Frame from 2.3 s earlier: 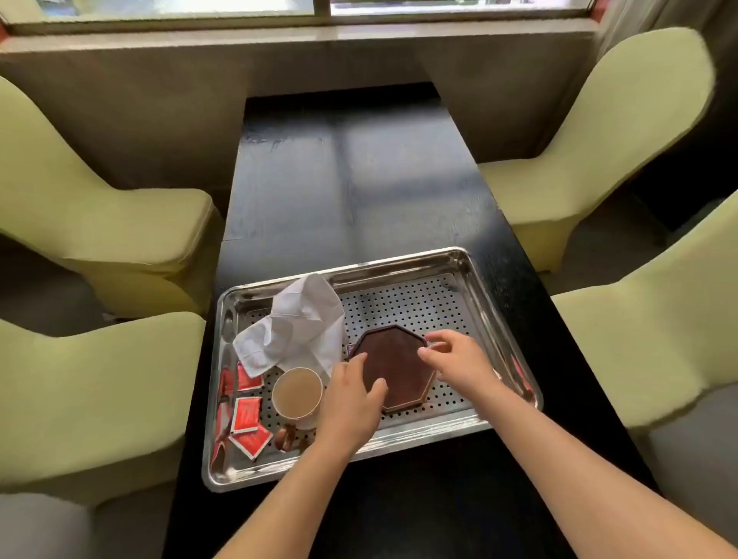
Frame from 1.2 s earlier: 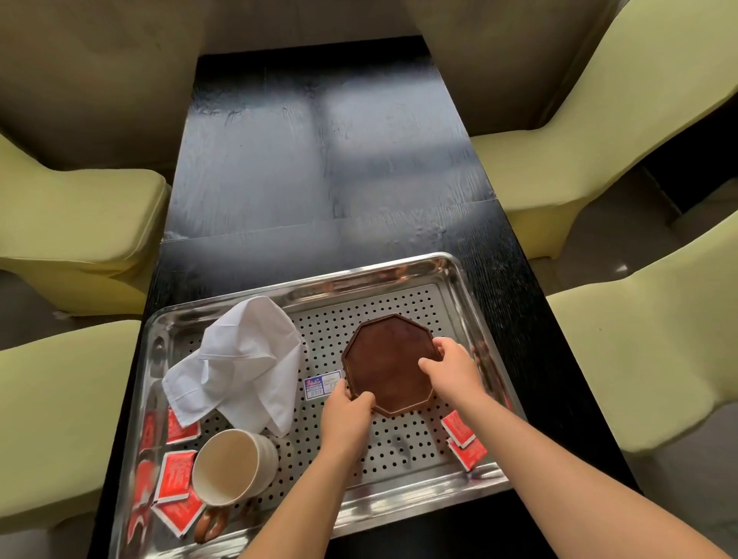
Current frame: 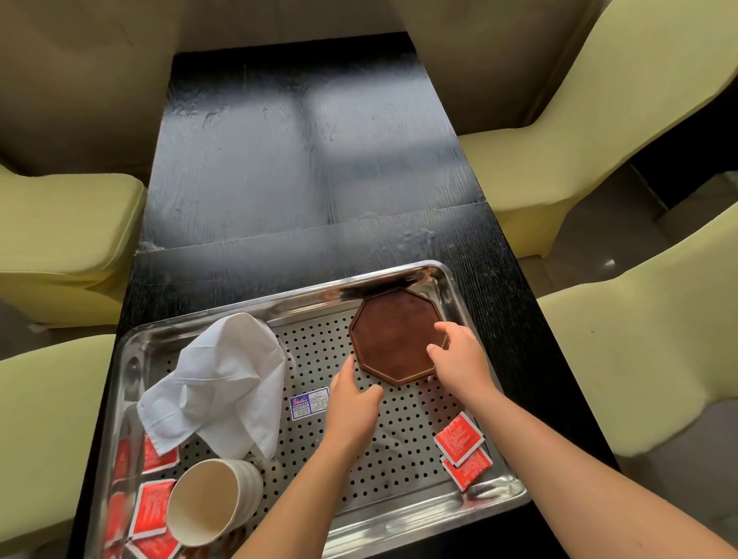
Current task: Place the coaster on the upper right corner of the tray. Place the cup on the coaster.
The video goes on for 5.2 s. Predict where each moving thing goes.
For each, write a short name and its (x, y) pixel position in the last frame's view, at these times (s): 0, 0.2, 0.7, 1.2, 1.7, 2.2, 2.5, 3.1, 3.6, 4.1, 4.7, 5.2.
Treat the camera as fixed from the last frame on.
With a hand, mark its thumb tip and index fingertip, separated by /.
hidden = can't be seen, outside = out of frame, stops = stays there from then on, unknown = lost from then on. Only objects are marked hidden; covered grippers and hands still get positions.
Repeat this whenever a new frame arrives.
cream mug with brown handle: (214, 501) (214, 501) (214, 501) (208, 504) (315, 437) (395, 342) (403, 327) (403, 322) (400, 322) (397, 325) (379, 333) (379, 333)
left hand: (375, 391)/(357, 353) (374, 419)/(352, 374) (317, 544)/(305, 492) outside (269, 558)/(264, 536) (268, 538)/(265, 521) (270, 537)/(262, 515) (271, 538)/(265, 515) (273, 539)/(262, 514) (272, 539)/(264, 515) (269, 536)/(259, 513) (230, 514)/(222, 487)
right hand: (431, 345)/(435, 323) (414, 361)/(417, 341) (293, 480)/(295, 431) (216, 540)/(203, 454) (313, 480)/(323, 396) (394, 370)/(409, 304) (398, 351)/(417, 293) (403, 344)/(418, 283) (401, 346)/(415, 283) (410, 348)/(412, 280) (399, 372)/(410, 346) (289, 428)/(293, 405)

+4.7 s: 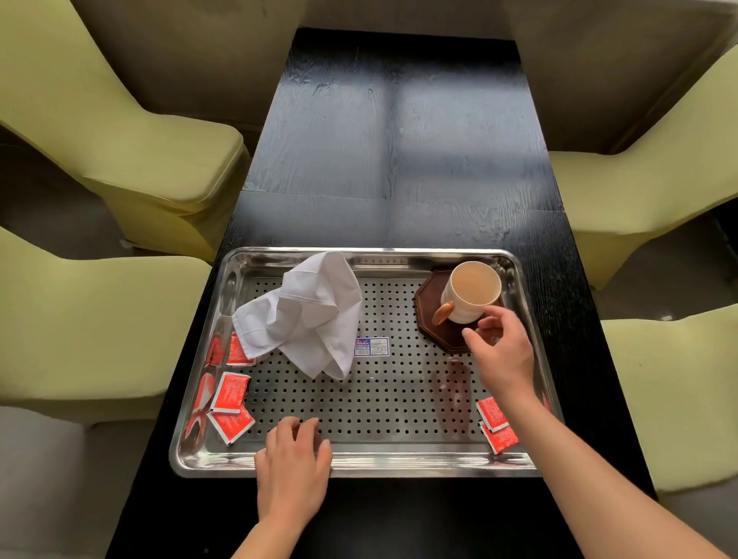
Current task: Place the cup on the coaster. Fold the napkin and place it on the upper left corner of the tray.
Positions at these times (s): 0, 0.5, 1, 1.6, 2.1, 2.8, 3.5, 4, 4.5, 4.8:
white cloth napkin: (306, 313) (306, 313) (305, 312) (309, 309) (357, 378) (377, 329) stops
perforated steel tray: (370, 356) (370, 356) (370, 356) (370, 356) (370, 356) (370, 356) (373, 353) (377, 313) (378, 299) (378, 298)
left hand: (325, 437)/(317, 420) (299, 410)/(292, 389) (307, 358)/(297, 337) (301, 363)/(295, 341) (300, 428)/(303, 398) (319, 466)/(313, 445) (319, 473)/(323, 458) (321, 406)/(327, 393) (327, 392)/(329, 379) (328, 367)/(320, 341)
right hand: (466, 330)/(481, 311) (358, 356)/(362, 340) (321, 318)/(346, 290) (349, 303)/(339, 294) (404, 401)/(394, 396) (462, 462)/(462, 473) (469, 457)/(465, 456) (462, 413)/(462, 409) (464, 390)/(459, 394) (450, 370)/(453, 371)

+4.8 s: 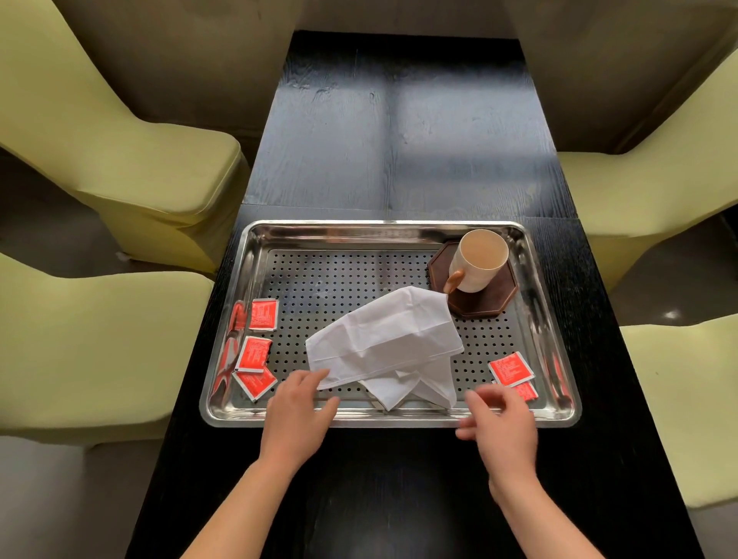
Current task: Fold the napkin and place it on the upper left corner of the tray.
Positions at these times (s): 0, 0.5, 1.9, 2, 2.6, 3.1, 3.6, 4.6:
white cloth napkin: (390, 346) (388, 341) (371, 420) (383, 426) outside outside outside (376, 543)
left hand: (339, 396)/(330, 367) (340, 368)/(342, 365) (165, 392)/(177, 377) (147, 404)/(156, 386) outside outside outside (236, 474)/(231, 476)
right hand: (469, 397)/(473, 398) (422, 356)/(446, 337) (578, 379)/(578, 376) (620, 370)/(611, 364) outside outside outside (506, 456)/(507, 464)

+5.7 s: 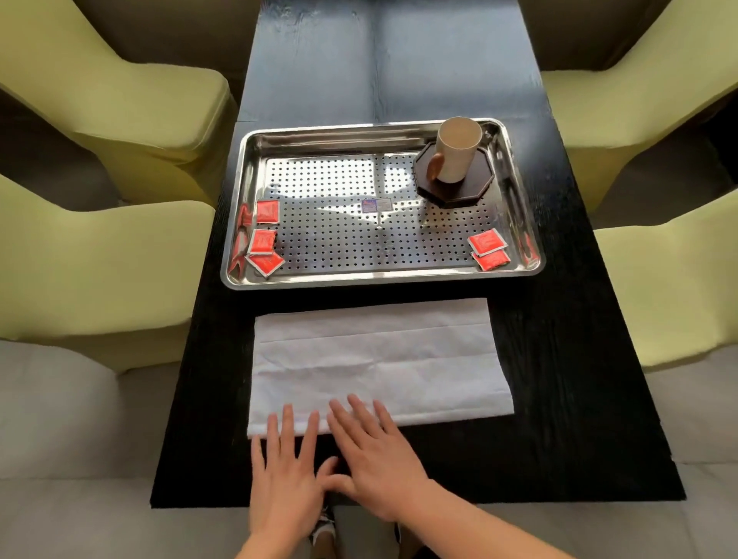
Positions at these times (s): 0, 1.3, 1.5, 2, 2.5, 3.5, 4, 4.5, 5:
white cloth napkin: (378, 365) (404, 372) (432, 366) (442, 362) (445, 361) (441, 363) (426, 396) (425, 436) (416, 408)
left hand: (332, 452)/(308, 416) (316, 376)/(322, 373) (406, 370)/(400, 358) (499, 391)/(495, 380) (515, 392)/(513, 382) (385, 404)/(392, 406) (365, 448)/(359, 430) (351, 484)/(366, 470) (352, 411)/(354, 404)
right hand: (332, 473)/(339, 408) (485, 433)/(489, 409) (488, 404)/(484, 425) (478, 328)/(475, 332) (490, 329)/(490, 331) (499, 408)/(500, 395) (491, 443)/(501, 418) (506, 473)/(493, 463) (468, 384)/(469, 384)

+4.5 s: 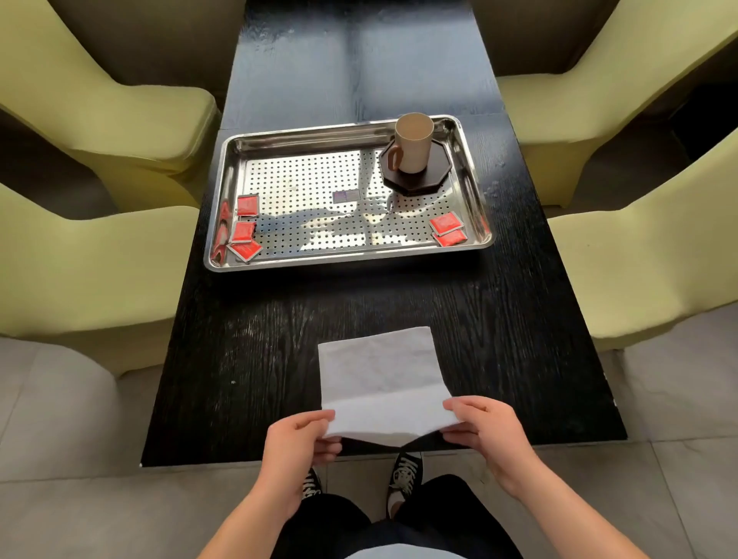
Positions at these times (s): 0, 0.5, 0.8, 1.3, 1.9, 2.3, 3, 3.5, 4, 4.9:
white cloth napkin: (384, 386) (378, 364) (376, 363) (372, 360) (374, 361) (375, 361) (388, 353) (389, 352) (399, 348) (400, 346)
left hand: (319, 429)/(332, 418) (320, 369)/(322, 363) (318, 354)/(317, 352) (357, 381)/(347, 347) (338, 387)/(305, 379) (331, 383)/(328, 392) (349, 370)/(348, 366) (363, 357)/(362, 360) (398, 366)/(396, 360) (438, 398)/(422, 357)
right hand: (457, 414)/(446, 407) (425, 342)/(425, 343) (421, 330)/(422, 320) (382, 371)/(381, 339) (413, 403)/(420, 364) (423, 407)/(426, 367) (370, 335)/(366, 322) (408, 364)/(400, 355) (424, 351)/(423, 346) (428, 341)/(422, 351)

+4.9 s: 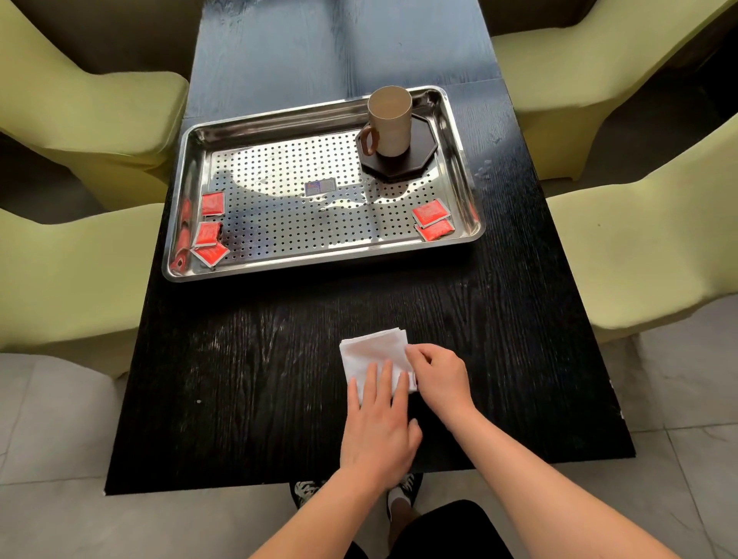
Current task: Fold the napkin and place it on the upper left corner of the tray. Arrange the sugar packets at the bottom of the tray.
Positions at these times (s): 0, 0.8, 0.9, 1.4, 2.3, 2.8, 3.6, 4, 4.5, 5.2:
white cloth napkin: (376, 358) (369, 366) (369, 367) (377, 367) (342, 354) (299, 292) (231, 166) (232, 155) (240, 157) (240, 157)
left hand: (416, 418)/(400, 370) (433, 450)/(407, 384) (433, 450)/(409, 383) (339, 422)/(316, 383) (250, 356)/(212, 316) (253, 357)/(214, 316) (255, 361)/(215, 316) (258, 360)/(215, 316) (256, 358)/(212, 315) (202, 276)/(202, 264)
right hand: (407, 351)/(400, 362) (388, 355)/(374, 328) (389, 351)/(373, 323) (402, 369)/(419, 353) (354, 361)/(366, 353) (304, 285)/(318, 271) (244, 168)/(249, 161) (251, 148)/(250, 143) (262, 185)/(266, 172) (397, 223)/(401, 211)

